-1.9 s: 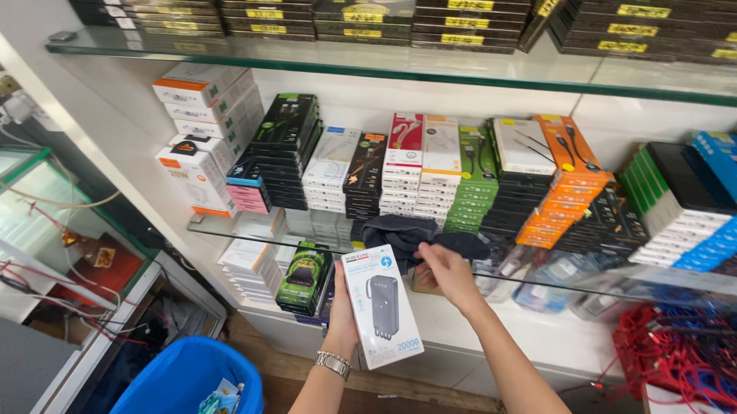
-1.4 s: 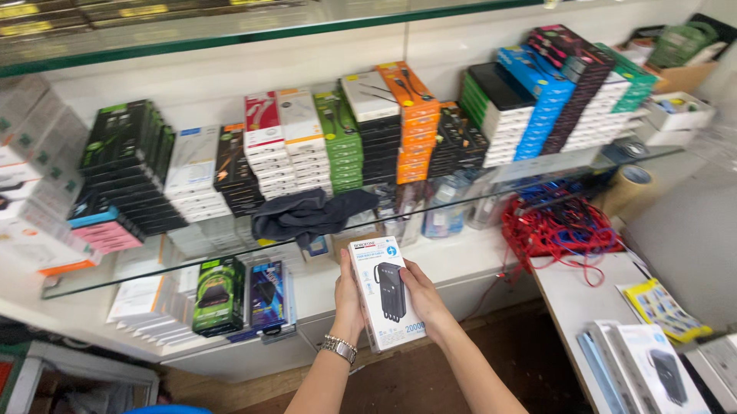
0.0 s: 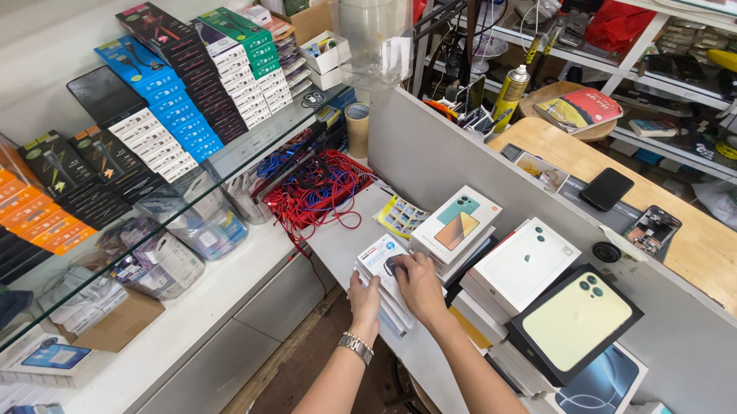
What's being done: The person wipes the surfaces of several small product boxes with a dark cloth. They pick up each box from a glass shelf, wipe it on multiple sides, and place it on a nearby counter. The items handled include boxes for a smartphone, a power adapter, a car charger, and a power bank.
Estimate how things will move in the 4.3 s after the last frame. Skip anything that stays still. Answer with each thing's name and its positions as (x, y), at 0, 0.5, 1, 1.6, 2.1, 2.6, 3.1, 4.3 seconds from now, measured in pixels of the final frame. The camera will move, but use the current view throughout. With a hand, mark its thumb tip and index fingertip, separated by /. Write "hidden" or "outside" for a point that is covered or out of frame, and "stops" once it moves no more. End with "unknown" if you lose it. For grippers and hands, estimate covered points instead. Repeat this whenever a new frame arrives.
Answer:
white power bank box: (391, 271) (403, 282) (403, 282) hidden hidden hidden hidden hidden
dark cloth: (11, 310) (11, 310) (11, 310) (11, 310) (11, 310) (11, 310) (11, 310) (40, 385)
left hand: (377, 278)/(359, 270) (303, 291)/(306, 283) (168, 338)/(176, 329) outside outside outside outside outside
right hand: (400, 270)/(397, 261) (318, 288)/(319, 279) (180, 334)/(182, 324) outside outside outside outside outside

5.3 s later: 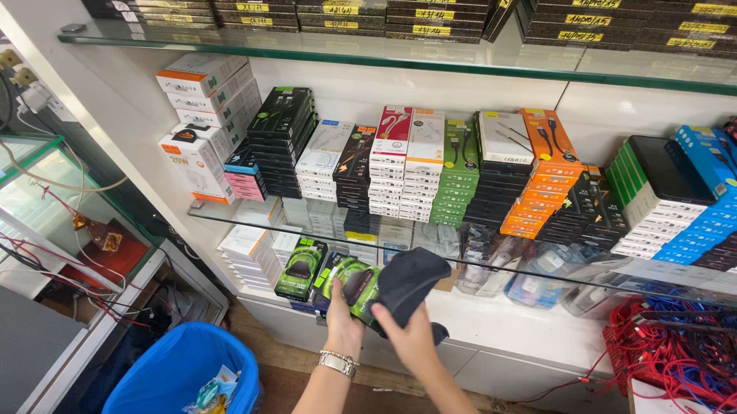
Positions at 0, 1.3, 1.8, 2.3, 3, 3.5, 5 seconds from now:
dark cloth: (409, 285) (431, 274) (415, 307) (413, 312) (421, 253) (401, 263) (374, 219)
green and black power bank box: (359, 290) (384, 299) (368, 285) (379, 286) (388, 300) (340, 268) (513, 371)
left hand: (335, 276)/(356, 271) (349, 274)/(377, 274) (343, 271)/(363, 271) (357, 256)/(385, 266) (370, 273)/(378, 266) (308, 260)/(333, 249) (502, 333)/(500, 323)
right hand: (383, 303)/(397, 290) (436, 259)/(434, 251) (417, 300)/(408, 289) (402, 312)/(401, 306) (423, 256)/(409, 257) (389, 268)/(402, 265) (545, 359)/(523, 346)

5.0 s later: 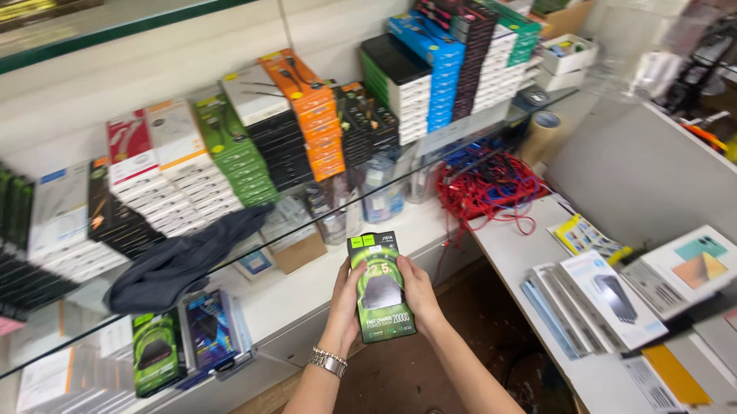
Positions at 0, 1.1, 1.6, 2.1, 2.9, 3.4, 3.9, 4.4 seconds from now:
green and black power bank box: (380, 286) (569, 365) (611, 390) (636, 406) hidden hidden hidden hidden
green and black power bank box: (155, 351) (155, 351) (155, 351) (155, 351) (155, 351) (155, 351) (160, 344) (171, 344)
left hand: (362, 262)/(361, 254) (541, 345)/(533, 335) (585, 379)/(570, 372) (583, 381)/(576, 374) (314, 383)/(330, 376) (155, 400)/(162, 387) (127, 381)/(143, 375) (148, 371)/(164, 364)
right hand: (401, 256)/(386, 258) (601, 345)/(585, 332) (631, 376)/(624, 364) (621, 377)/(613, 365) (338, 376)/(333, 366) (207, 363)/(209, 363) (190, 342)/(204, 335) (200, 338)/(204, 334)

